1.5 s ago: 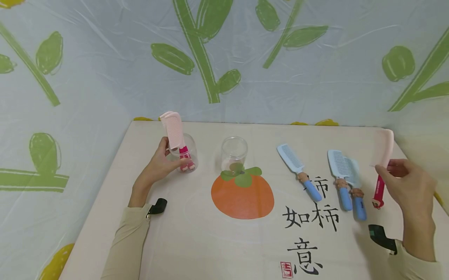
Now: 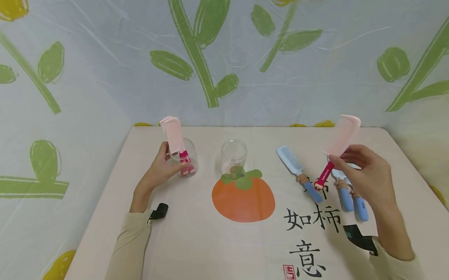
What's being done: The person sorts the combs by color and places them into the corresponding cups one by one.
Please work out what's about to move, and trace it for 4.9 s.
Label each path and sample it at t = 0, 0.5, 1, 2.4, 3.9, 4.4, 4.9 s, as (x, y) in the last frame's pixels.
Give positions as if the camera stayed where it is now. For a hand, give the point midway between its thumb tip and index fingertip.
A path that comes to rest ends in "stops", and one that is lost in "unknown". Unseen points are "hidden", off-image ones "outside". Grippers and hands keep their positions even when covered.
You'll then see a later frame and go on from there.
pink comb with magenta handle: (336, 152) (313, 152) (294, 150) (235, 131) (184, 138) (182, 144) (182, 151)
right hand: (345, 154) (320, 153) (302, 150) (241, 132) (192, 135) (191, 140) (191, 148)

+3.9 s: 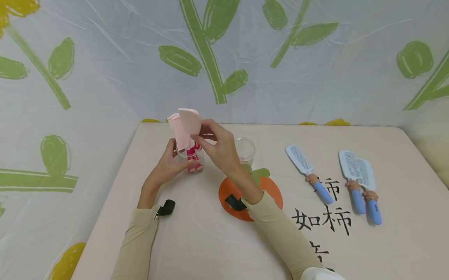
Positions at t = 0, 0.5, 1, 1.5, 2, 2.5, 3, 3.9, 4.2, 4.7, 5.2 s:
pink comb with magenta handle: (192, 135) (190, 141) (190, 149) stops
left hand: (197, 151) (197, 152) (197, 151) (196, 151) (197, 152) (188, 155) (183, 157) (208, 168) (220, 167) (232, 164) (242, 159)
right hand: (200, 132) (199, 138) (198, 145) (202, 147) (214, 145) (234, 144) (257, 145) (292, 153) (299, 155) (310, 157) (313, 163)

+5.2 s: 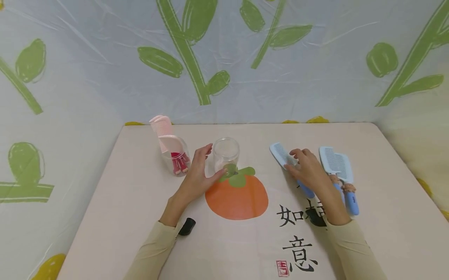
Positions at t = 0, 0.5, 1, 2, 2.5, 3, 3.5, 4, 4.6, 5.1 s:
light blue comb with bear handle: (292, 169) (292, 168) (291, 169) (292, 161) (286, 150) (285, 143) (281, 130) (275, 119) (267, 112) (245, 119)
right hand: (296, 160) (295, 164) (297, 166) (299, 156) (299, 148) (299, 142) (295, 130) (287, 122) (276, 117) (254, 124)

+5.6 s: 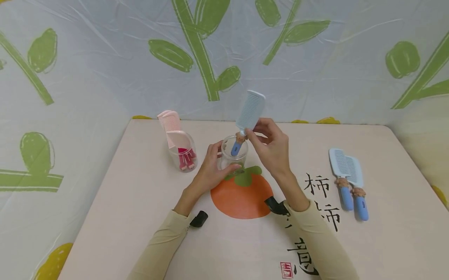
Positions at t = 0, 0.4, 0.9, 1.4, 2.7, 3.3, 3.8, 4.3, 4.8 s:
light blue comb with bear handle: (246, 124) (241, 132) (238, 139) (228, 145) stops
right hand: (256, 128) (252, 132) (250, 137) (257, 138) (302, 145) (319, 151) (332, 156) (342, 164) (347, 172)

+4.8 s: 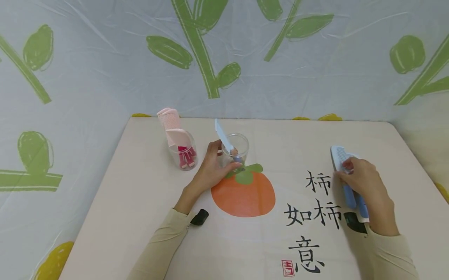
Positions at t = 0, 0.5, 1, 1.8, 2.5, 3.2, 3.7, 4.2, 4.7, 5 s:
light blue comb with bear handle: (342, 174) (341, 174) (340, 174) (339, 158) (333, 149) (328, 136) (323, 125) (320, 115) (306, 109) (292, 107)
right hand: (349, 170) (351, 173) (347, 170) (346, 156) (342, 149) (336, 136) (331, 126) (326, 119) (311, 112) (297, 112)

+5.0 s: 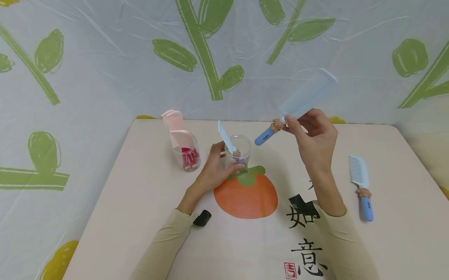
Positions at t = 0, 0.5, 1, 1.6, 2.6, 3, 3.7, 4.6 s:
light blue comb with bear handle: (294, 109) (271, 113) (255, 123) (239, 142) (235, 137) stops
right hand: (299, 114) (276, 118) (261, 126) (249, 141) (261, 143) (275, 146) (305, 147) (343, 159)

